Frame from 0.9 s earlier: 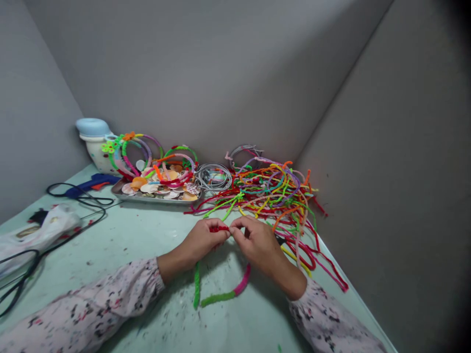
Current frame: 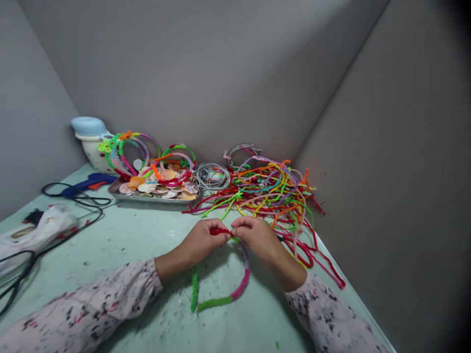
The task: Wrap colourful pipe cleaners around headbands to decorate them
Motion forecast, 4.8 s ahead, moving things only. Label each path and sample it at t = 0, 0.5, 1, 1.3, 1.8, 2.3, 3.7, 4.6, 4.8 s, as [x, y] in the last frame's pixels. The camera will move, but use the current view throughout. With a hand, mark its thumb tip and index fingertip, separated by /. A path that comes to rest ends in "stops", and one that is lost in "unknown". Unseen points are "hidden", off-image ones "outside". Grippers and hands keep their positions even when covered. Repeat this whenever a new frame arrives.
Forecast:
right hand: [234, 232]/[231, 229] [236, 233]/[229, 231] [237, 234]/[233, 239] [236, 236]/[231, 237] [235, 233]/[229, 236] [235, 231]/[229, 233] [236, 235]/[232, 237] stops

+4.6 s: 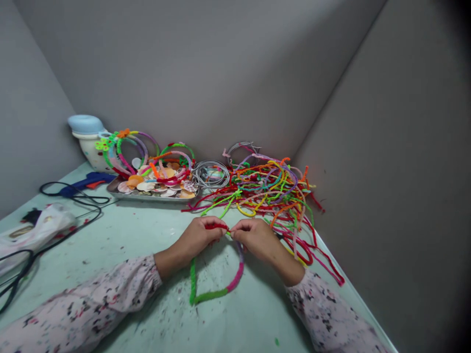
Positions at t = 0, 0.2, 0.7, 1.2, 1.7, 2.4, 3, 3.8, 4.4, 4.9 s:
multicoloured pipe-cleaner-wrapped headband: [234, 282] [233, 283] [235, 280] [231, 281] [236, 285] [237, 271] [239, 267] [241, 269] stops
left hand: [225, 232]/[227, 231] [225, 232]/[227, 232] [226, 229]/[225, 230] [226, 231]/[226, 232] [228, 234]/[227, 232] [228, 223]/[226, 224] [225, 222]/[223, 222] [227, 221]/[229, 221] stops
right hand: [235, 234]/[231, 237] [234, 235]/[229, 238] [238, 233]/[234, 237] [238, 236]/[232, 236] [236, 231]/[231, 232] [234, 224]/[228, 223] [234, 216]/[231, 216] [298, 219]/[296, 223] [295, 217]/[295, 217] [276, 208]/[273, 211]

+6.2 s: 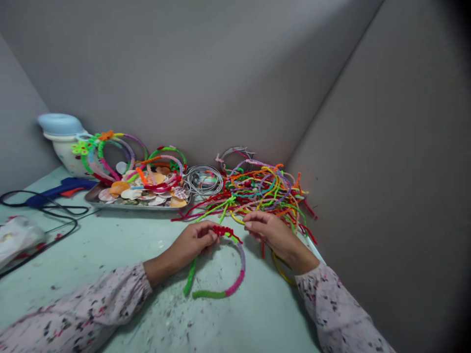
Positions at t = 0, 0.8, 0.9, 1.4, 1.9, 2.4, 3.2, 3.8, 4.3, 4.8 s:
multicoloured pipe-cleaner-wrapped headband: [234, 286] [224, 295] [229, 293] [231, 293] [231, 293] [231, 292] [230, 295] [231, 296] stops
left hand: [220, 234]/[224, 233] [217, 233]/[219, 228] [216, 233]/[218, 229] [217, 232]/[217, 235] [217, 233]/[216, 236] [217, 231]/[215, 237] [217, 230]/[216, 238] [217, 235]/[218, 238] [214, 236]/[215, 240] [215, 236]/[214, 242]
right hand: [245, 226]/[244, 223] [216, 254]/[213, 257] [220, 249]/[216, 251] [223, 235]/[219, 237] [221, 235]/[220, 238] [224, 231]/[221, 230] [221, 234]/[218, 235] [221, 232]/[218, 235] [225, 233]/[219, 231] [221, 234]/[215, 234]

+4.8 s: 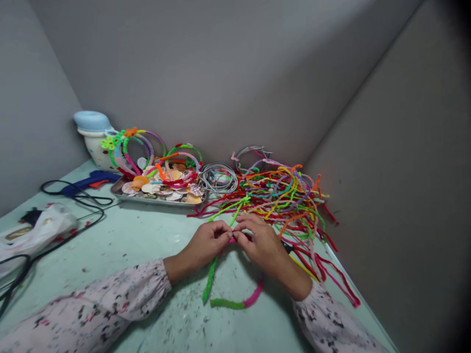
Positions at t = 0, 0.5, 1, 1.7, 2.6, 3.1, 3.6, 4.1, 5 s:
multicoloured pipe-cleaner-wrapped headband: [252, 299] [254, 301] [256, 302] [256, 305] stops
right hand: [239, 232]/[233, 232] [239, 234]/[235, 235] [241, 235]/[236, 237] [243, 236]/[238, 241] stops

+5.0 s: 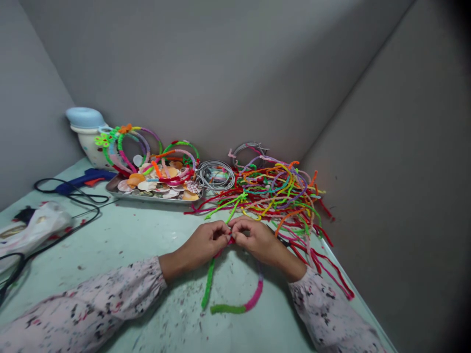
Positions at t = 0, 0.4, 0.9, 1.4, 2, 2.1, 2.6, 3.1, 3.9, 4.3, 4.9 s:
left hand: [230, 238]/[231, 241] [229, 239]/[229, 241] [230, 237]/[229, 242] [228, 240]/[227, 243] [230, 240]/[228, 244] [230, 243]/[229, 243] [235, 246]/[233, 246] [233, 244]/[229, 247] [234, 239]/[230, 241] [230, 236]/[229, 239] [228, 241]/[227, 245]

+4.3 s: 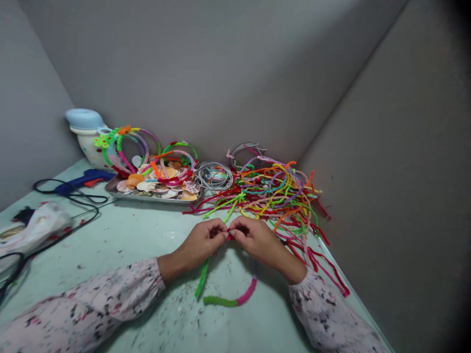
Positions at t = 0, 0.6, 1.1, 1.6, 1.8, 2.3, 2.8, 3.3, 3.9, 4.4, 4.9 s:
multicoloured pipe-cleaner-wrapped headband: [246, 296] [248, 304] [250, 305] [242, 313] [241, 318] [237, 327] [240, 316] [240, 315] [240, 316] [241, 308] [244, 291]
left hand: [227, 235]/[226, 238] [226, 239]/[225, 244] [226, 239]/[223, 244] [231, 247]/[228, 250] [233, 249]/[229, 253] [231, 253]/[227, 255] [231, 247]/[227, 250] [233, 247]/[227, 250] [232, 247]/[227, 250] [232, 244]/[227, 246] [231, 232]/[230, 235]
right hand: [235, 232]/[228, 234] [234, 237]/[230, 241] [234, 238]/[230, 241] [240, 240]/[235, 242] [242, 243]/[236, 245] [240, 247]/[235, 251] [238, 243]/[236, 245] [236, 239]/[236, 245] [237, 239]/[235, 246] [246, 230]/[242, 231] [241, 237]/[240, 238]

